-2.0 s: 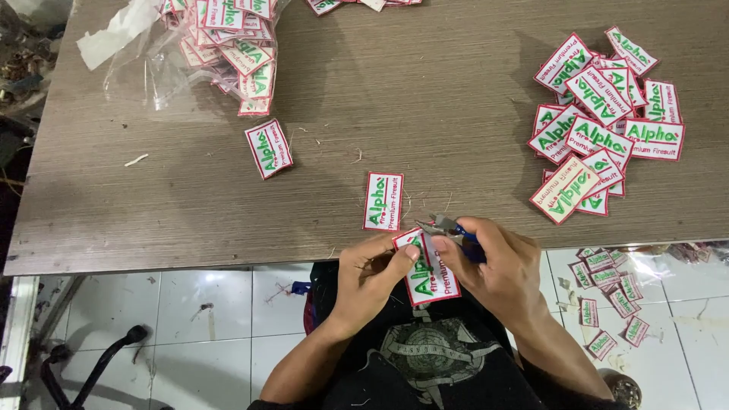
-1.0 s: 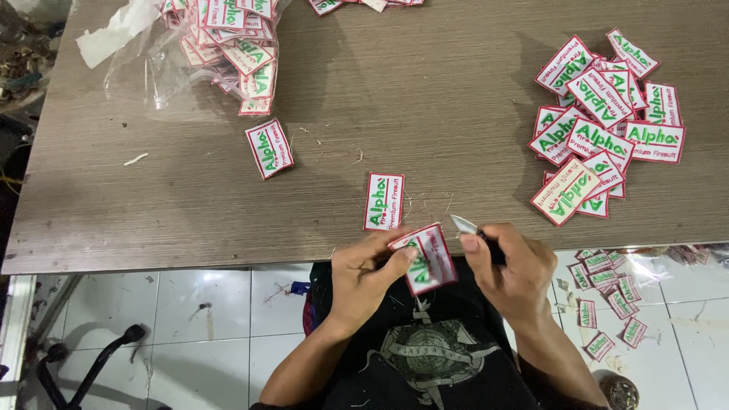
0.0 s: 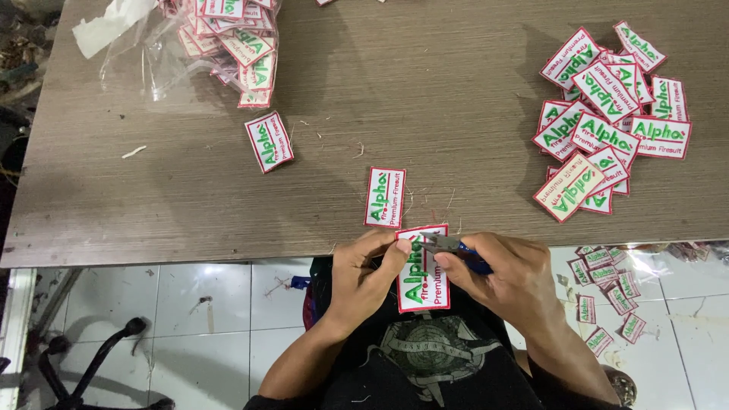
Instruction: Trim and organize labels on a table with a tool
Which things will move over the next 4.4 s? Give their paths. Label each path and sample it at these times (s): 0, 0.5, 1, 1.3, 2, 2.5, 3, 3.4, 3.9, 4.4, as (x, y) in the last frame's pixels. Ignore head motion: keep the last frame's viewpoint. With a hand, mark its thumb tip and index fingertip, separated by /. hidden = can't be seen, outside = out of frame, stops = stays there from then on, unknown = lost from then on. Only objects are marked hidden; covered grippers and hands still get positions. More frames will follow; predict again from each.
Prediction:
red-bordered white Alpha label: (423, 269) (427, 271) (431, 245) (430, 245) (429, 248) (433, 256) (430, 252) (429, 254) (428, 251) (420, 275)
left hand: (400, 243)/(408, 254) (409, 246)/(415, 254) (410, 242)/(413, 242) (411, 245)/(412, 241) (413, 245)/(421, 248) (412, 247)/(418, 249) (410, 245)/(416, 261) (412, 246)/(416, 262) (409, 243)/(406, 272) (420, 250)/(420, 242)
right hand: (439, 254)/(462, 252) (445, 248)/(463, 249) (437, 257)/(463, 247) (436, 257)/(464, 248) (437, 259)/(453, 258) (439, 258)/(460, 260) (441, 257)/(468, 249) (436, 258)/(463, 247) (435, 258)/(461, 247) (440, 248)/(437, 274)

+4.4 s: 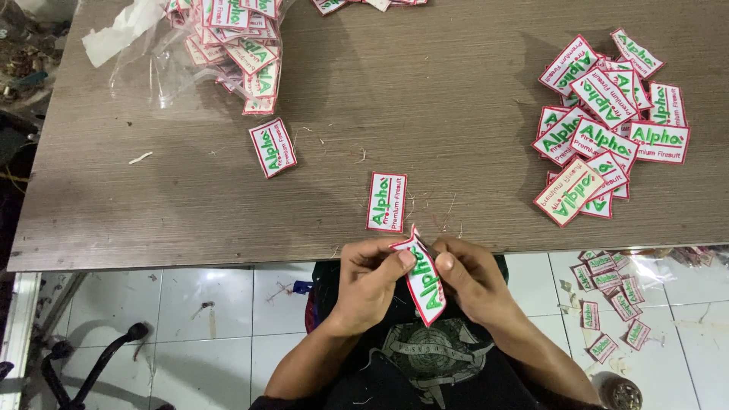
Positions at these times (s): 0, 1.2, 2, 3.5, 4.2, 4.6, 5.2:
blue-handled thread snips: hidden (449, 248) (467, 250) (503, 220) (457, 234) (456, 240) (460, 253)
red-bordered white Alpha label: (421, 277) (426, 265) (425, 259) (447, 206) (448, 219) (446, 230) (443, 236)
left hand: (421, 251)/(421, 244) (413, 250)/(414, 245) (410, 238)/(408, 238) (413, 239)/(416, 221) (415, 248)/(423, 243) (412, 250)/(418, 242) (411, 257)/(415, 258)
right hand: (441, 250)/(438, 276) (441, 250)/(457, 263) (437, 252)/(445, 263) (503, 235)/(497, 203) (447, 248)/(458, 224) (450, 247)/(458, 231) (447, 266)/(453, 245)

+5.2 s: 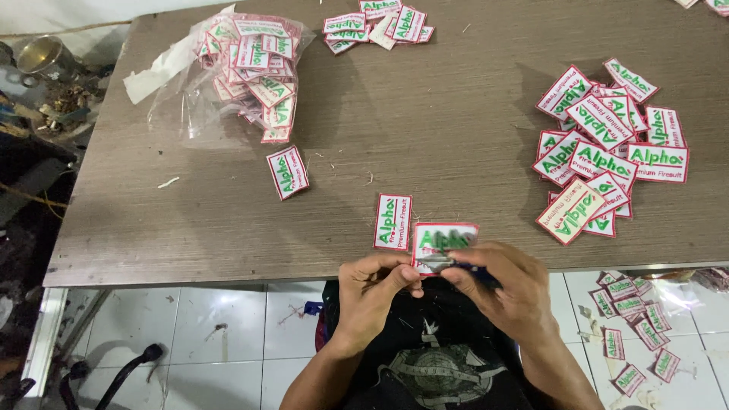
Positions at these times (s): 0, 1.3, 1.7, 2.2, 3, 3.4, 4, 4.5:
blue-handled thread snips: (460, 263) (504, 248) (506, 239) (483, 215) (454, 239) (452, 239) (454, 250) (454, 255)
red-bordered white Alpha label: (443, 247) (445, 256) (447, 242) (410, 227) (399, 223) (399, 220) (400, 226) (403, 225)
left hand: (413, 268)/(417, 269) (393, 253)/(412, 235) (405, 242)/(411, 249) (422, 239)/(418, 232) (402, 236)/(399, 227) (403, 237)/(400, 223) (412, 251)/(405, 231) (411, 254)/(402, 230)
right hand: (448, 276)/(453, 256) (464, 248)/(467, 250) (465, 228)/(470, 244) (495, 220)/(466, 212) (439, 244)/(459, 235) (431, 248)/(453, 233) (437, 257)/(454, 241) (437, 264)/(455, 246)

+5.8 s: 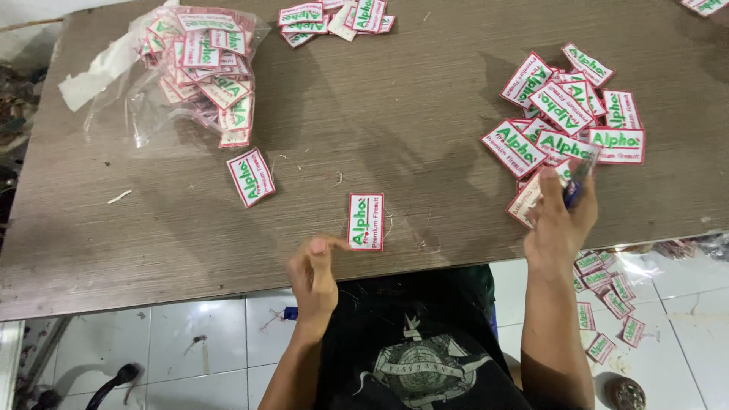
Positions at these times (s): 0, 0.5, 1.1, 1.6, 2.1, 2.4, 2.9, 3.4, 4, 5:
blue-handled thread snips: (575, 186) (506, 223) (453, 233) (451, 234) (434, 245) (441, 242) (441, 245) (420, 245) stops
red-bordered white Alpha label: (366, 222) (375, 232) (383, 227) (386, 241) (401, 264) (401, 265) (397, 241) (398, 240) (398, 236) (397, 233)
left hand: (319, 247)/(351, 249) (364, 228)/(358, 218) (375, 228)/(369, 231) (375, 238)/(376, 225) (396, 250)/(405, 243) (393, 247)/(401, 236) (381, 232)/(387, 225) stops
right hand: (549, 168)/(566, 166) (489, 204)/(481, 220) (428, 225)/(428, 239) (454, 238)/(445, 230) (415, 246)/(432, 236) (425, 243)/(439, 237) (432, 254)/(443, 239) (406, 253)/(421, 239) stops

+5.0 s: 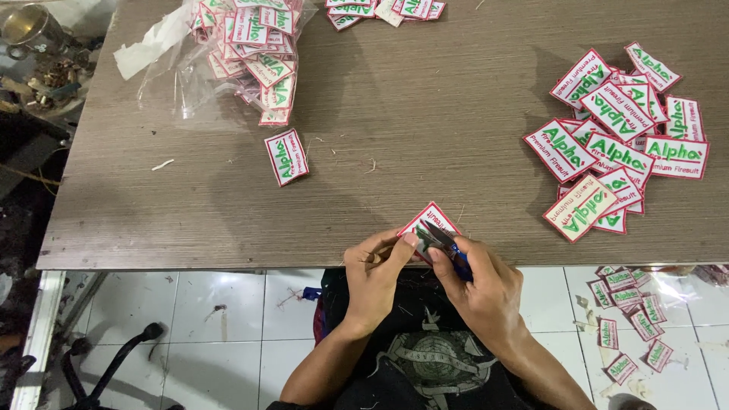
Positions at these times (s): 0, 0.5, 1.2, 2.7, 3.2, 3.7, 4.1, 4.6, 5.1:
blue-handled thread snips: (450, 248) (454, 250) (452, 249) (463, 244) (459, 246) (454, 250) (456, 249) (487, 244) (485, 253)
red-bordered white Alpha label: (431, 236) (432, 244) (431, 236) (431, 241) (431, 242) (424, 249) (424, 250) (410, 264) (411, 279)
left hand: (411, 237)/(417, 228) (412, 237)/(419, 232) (412, 240)/(414, 225) (416, 242)/(421, 224) (418, 240)/(427, 249) (411, 240)/(423, 246) (411, 241)/(421, 239) (419, 245)/(421, 236) (424, 259)/(426, 255)
right hand: (437, 254)/(455, 245) (442, 256)/(455, 249) (439, 256)/(457, 246) (447, 252)/(466, 241) (442, 251)/(463, 248) (436, 253)/(451, 254) (439, 250)/(452, 256) (464, 233)/(452, 232) (459, 246)/(474, 256)

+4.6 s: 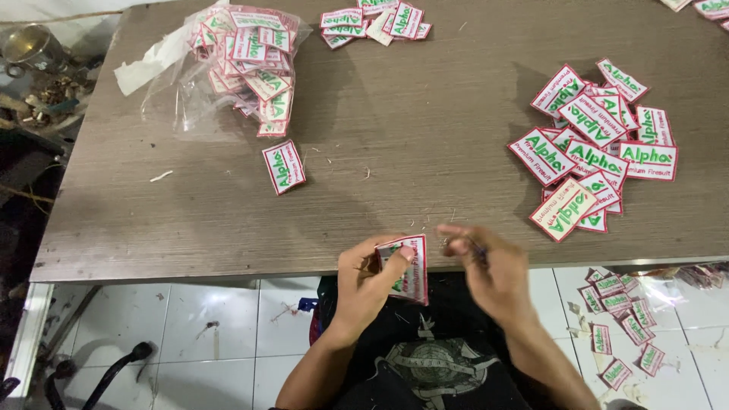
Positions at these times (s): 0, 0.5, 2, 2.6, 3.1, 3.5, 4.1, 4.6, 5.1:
blue-handled thread snips: (476, 248) (474, 256) (463, 249) (467, 254) (469, 258) (495, 239) (484, 242) (475, 252) (484, 245)
red-bordered white Alpha label: (403, 269) (405, 284) (419, 269) (423, 270) (425, 250) (453, 218) (444, 223) (443, 224) (466, 210)
left hand: (411, 250)/(414, 242) (417, 263)/(418, 260) (417, 247)/(411, 236) (420, 247)/(414, 239) (322, 205)/(327, 192) (446, 317)/(453, 326) (376, 227)/(386, 227) (360, 219)/(367, 202) (411, 252)/(406, 224)
right hand: (454, 238)/(443, 238) (450, 250)/(464, 259) (472, 236)/(447, 251) (449, 244)/(437, 268) (444, 253)/(447, 272) (469, 234)/(468, 238) (454, 230)/(457, 248) (449, 239)/(452, 261) (453, 231)/(456, 251)

